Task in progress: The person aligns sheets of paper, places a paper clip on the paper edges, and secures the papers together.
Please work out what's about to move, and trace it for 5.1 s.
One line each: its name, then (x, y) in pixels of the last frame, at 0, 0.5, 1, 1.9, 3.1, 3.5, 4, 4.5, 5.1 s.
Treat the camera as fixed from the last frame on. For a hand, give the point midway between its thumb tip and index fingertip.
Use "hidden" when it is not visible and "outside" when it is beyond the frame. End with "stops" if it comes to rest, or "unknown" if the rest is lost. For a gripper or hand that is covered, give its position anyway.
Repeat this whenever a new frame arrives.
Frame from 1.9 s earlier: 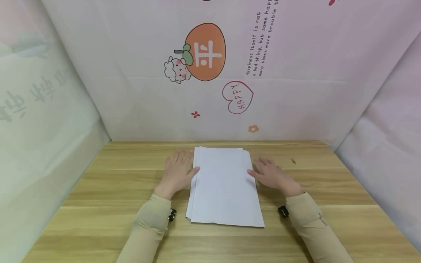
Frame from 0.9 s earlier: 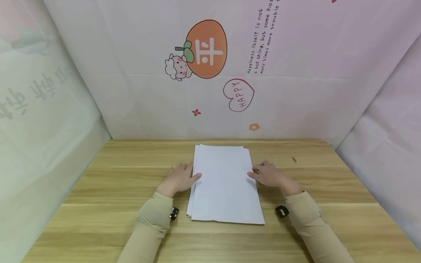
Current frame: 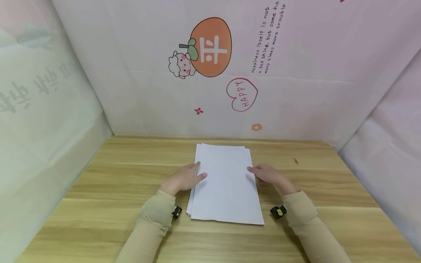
right hand: (254, 172) (254, 171) (257, 170) (257, 167) (256, 164) (255, 163) (256, 163) (253, 163) (252, 163)

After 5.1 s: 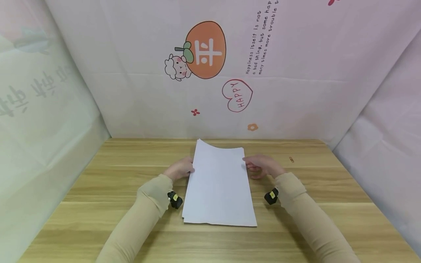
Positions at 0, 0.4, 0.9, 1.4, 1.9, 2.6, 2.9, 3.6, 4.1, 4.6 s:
stack of white paper sheets: (220, 183) (220, 184) (220, 185) (222, 182) (222, 175) (224, 170) (224, 165) (224, 160) stops
left hand: (201, 170) (200, 167) (201, 167) (203, 163) (201, 158) (204, 154) (205, 150) (205, 147) stops
right hand: (249, 163) (248, 163) (247, 167) (247, 165) (247, 158) (252, 151) (253, 147) (255, 142) stops

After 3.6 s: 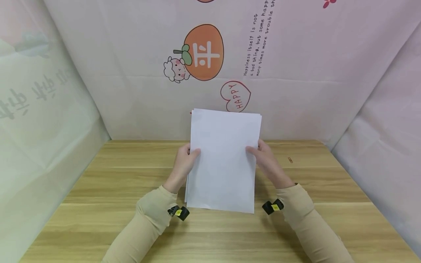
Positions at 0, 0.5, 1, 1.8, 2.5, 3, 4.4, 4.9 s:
stack of white paper sheets: (223, 161) (223, 159) (223, 158) (224, 157) (225, 154) (225, 152) (227, 154) (226, 155)
right hand: (253, 143) (253, 141) (253, 140) (254, 139) (253, 138) (255, 134) (256, 139) (255, 140)

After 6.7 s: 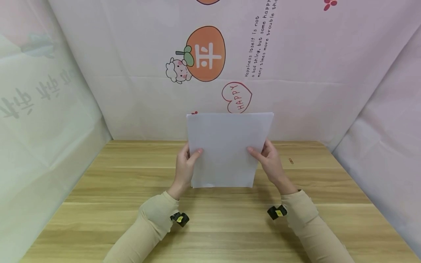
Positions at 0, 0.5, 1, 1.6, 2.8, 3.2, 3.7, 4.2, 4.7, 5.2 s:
left hand: (206, 145) (207, 151) (206, 158) (206, 162) (206, 161) (205, 162) (202, 168) (202, 168) (202, 167) (203, 160)
right hand: (254, 141) (251, 149) (247, 158) (246, 166) (247, 165) (249, 169) (249, 173) (250, 173) (249, 173) (250, 160)

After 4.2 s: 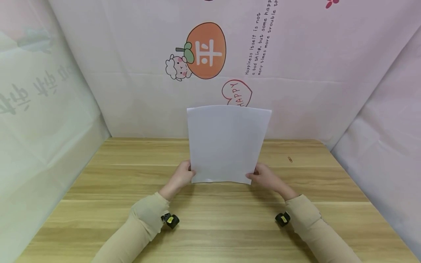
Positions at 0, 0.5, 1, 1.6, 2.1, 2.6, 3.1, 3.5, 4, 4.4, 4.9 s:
left hand: (202, 166) (202, 165) (202, 158) (204, 151) (204, 149) (205, 144) (204, 136) (206, 136) (205, 134) (202, 128) (199, 122)
right hand: (249, 172) (249, 171) (250, 159) (254, 147) (254, 146) (256, 141) (256, 134) (256, 133) (257, 132) (261, 128) (264, 124)

